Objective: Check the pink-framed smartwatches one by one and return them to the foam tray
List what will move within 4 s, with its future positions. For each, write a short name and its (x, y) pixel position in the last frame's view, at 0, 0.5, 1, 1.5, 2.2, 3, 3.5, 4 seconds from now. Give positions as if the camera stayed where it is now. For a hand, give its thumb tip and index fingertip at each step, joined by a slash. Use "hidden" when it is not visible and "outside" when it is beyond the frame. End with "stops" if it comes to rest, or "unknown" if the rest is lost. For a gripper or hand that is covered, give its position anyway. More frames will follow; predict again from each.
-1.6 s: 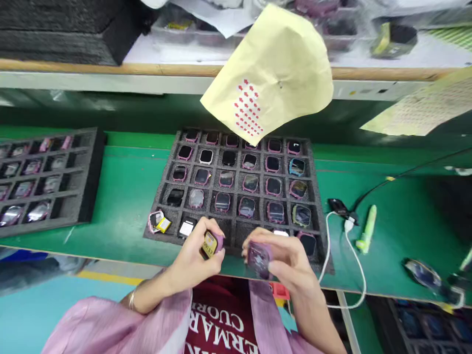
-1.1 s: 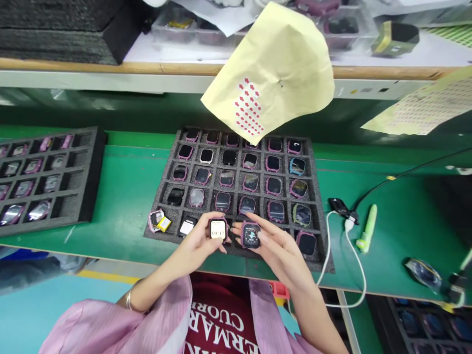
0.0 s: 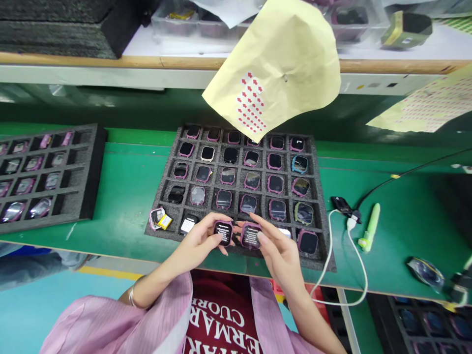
pink smartwatch with yellow watch face: (223, 233) (222, 235) (221, 234) (222, 232) (213, 238) (223, 230) stops
pink-framed smartwatch: (285, 233) (285, 233) (281, 234) (278, 235) (277, 249) (269, 243) stops
left hand: (228, 233)/(232, 221) (230, 235)/(232, 224) (231, 252)/(231, 223) (233, 245)/(234, 221) (220, 246)/(223, 231) (234, 238)/(234, 221) (235, 234)/(234, 223) (233, 238)/(234, 228)
right hand: (256, 232)/(249, 214) (252, 249)/(256, 212) (245, 242)/(243, 219) (277, 239)/(279, 223) (272, 249)/(278, 249) (277, 243)/(269, 224) (275, 236)/(265, 219) (275, 240)/(262, 221)

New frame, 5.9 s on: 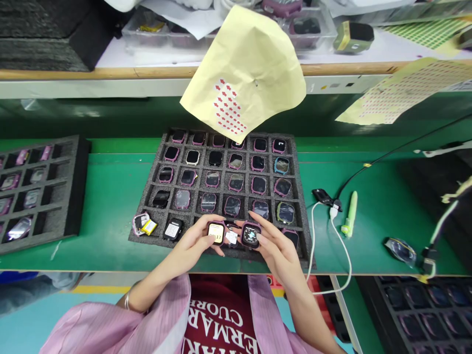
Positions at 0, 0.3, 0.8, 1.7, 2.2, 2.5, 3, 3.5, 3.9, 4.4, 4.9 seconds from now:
pink smartwatch with yellow watch face: (215, 233) (216, 234) (212, 235) (210, 239) (209, 237) (209, 237) (209, 235) (201, 253) (212, 237) (216, 236) (216, 236)
pink-framed smartwatch: (251, 235) (251, 237) (242, 238) (249, 245) (250, 243) (251, 245) (250, 244) (278, 280) (247, 244) (249, 238) (248, 238)
left hand: (217, 233)/(225, 220) (218, 234)/(226, 220) (224, 242)/(221, 226) (218, 244)/(217, 235) (218, 241)/(215, 231) (217, 243)/(215, 232) (217, 241)/(215, 231) (214, 256)/(206, 246) (221, 242)/(221, 226) (215, 234)/(224, 223) (217, 235)/(224, 222)
right hand: (258, 233)/(250, 212) (255, 233)/(250, 213) (252, 238)/(247, 212) (253, 248)/(247, 228) (255, 246)/(248, 226) (257, 248)/(249, 227) (254, 247)/(247, 226) (297, 288)/(276, 255) (253, 240)/(242, 219) (252, 236)/(247, 214) (247, 235)/(247, 214)

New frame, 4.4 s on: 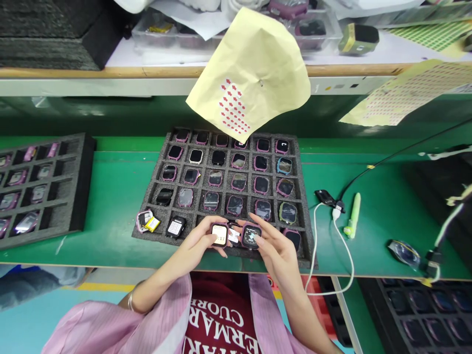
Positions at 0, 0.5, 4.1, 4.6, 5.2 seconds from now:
pink smartwatch with yellow watch face: (219, 234) (219, 234) (206, 223) stops
pink-framed smartwatch: (251, 236) (251, 237) hidden (262, 234) (262, 234)
open pink smartwatch with yellow battery: (147, 221) (147, 221) (158, 217) (167, 237) (176, 250)
left hand: (218, 231)/(227, 221) (220, 233)/(227, 221) (163, 225)/(160, 207) (167, 261)/(163, 220) (177, 279)/(178, 232)
right hand: (255, 234)/(250, 213) (250, 234)/(250, 213) (227, 238)/(221, 230) (177, 246)/(174, 218) (183, 249)/(179, 240)

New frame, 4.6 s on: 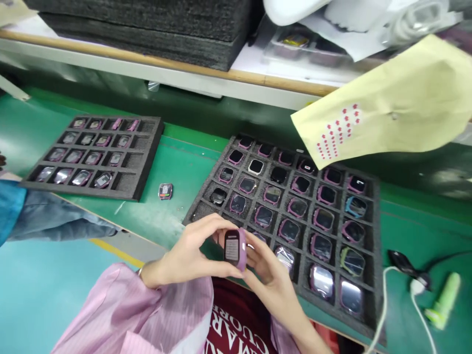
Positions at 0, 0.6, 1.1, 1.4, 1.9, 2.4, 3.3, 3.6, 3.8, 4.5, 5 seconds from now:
open pink smartwatch with yellow battery: (235, 249) (240, 266) (239, 297) (216, 242) (204, 216) stops
pink smartwatch with green screen: (166, 191) (166, 191) (166, 191) (166, 191) (166, 191) (173, 195) (262, 269) (265, 269) (267, 272) stops
left hand: (243, 278)/(239, 231) (242, 300)/(248, 249) (243, 317)/(258, 271) (219, 266)/(225, 227) (188, 219)/(194, 191) (182, 205)/(179, 185) (259, 282)/(269, 251) (263, 286)/(272, 252) (263, 288)/(273, 255) stops
right hand: (242, 262)/(243, 231) (254, 270)/(253, 260) (240, 297)/(250, 266) (265, 285)/(258, 262) unknown

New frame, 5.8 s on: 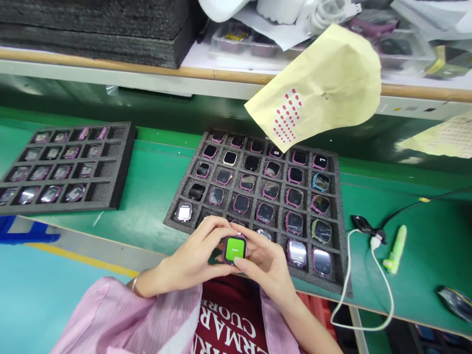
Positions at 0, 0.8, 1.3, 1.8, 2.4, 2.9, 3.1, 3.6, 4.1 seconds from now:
pink smartwatch with green screen: (235, 249) (237, 251) (236, 251) (237, 255) (273, 271) (392, 254) (403, 262) stops
pink-framed smartwatch: (322, 262) (322, 262) (322, 262) (322, 262) (322, 262) (322, 262) (322, 262) (310, 267) (299, 272)
left hand: (236, 265)/(239, 234) (240, 268)/(243, 235) (239, 270)/(240, 234) (244, 278)/(240, 235) (268, 308)/(267, 249) (219, 212)/(213, 190) (272, 228)/(273, 215) (343, 253)/(325, 242) unknown
right hand: (237, 257)/(233, 224) (233, 247)/(231, 226) (243, 249)/(233, 225) (252, 254)/(234, 230) (274, 281)/(271, 239) (395, 247)/(391, 241) (382, 267)/(373, 265) (320, 266)/(325, 270) (290, 266)/(301, 259)

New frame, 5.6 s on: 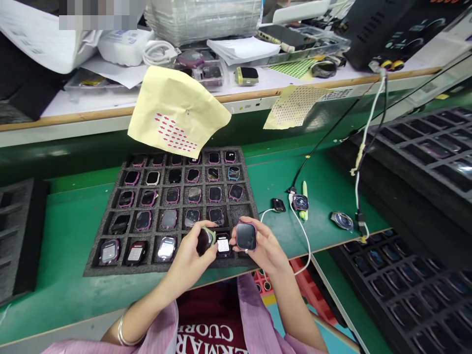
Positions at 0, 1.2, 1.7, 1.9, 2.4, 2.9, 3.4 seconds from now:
green-framed smartwatch: (206, 240) (205, 242) (206, 244) (206, 243) (207, 240) (213, 244) (214, 246)
left hand: (215, 242)/(214, 224) (213, 244)/(213, 223) (214, 246)/(215, 225) (215, 245)/(214, 225) (217, 246)/(212, 220) (212, 244)/(218, 226) (219, 251)/(221, 227)
right hand: (255, 231)/(242, 218) (252, 233)/(243, 217) (252, 234)/(241, 218) (250, 234)/(240, 218) (248, 235)/(237, 216) stops

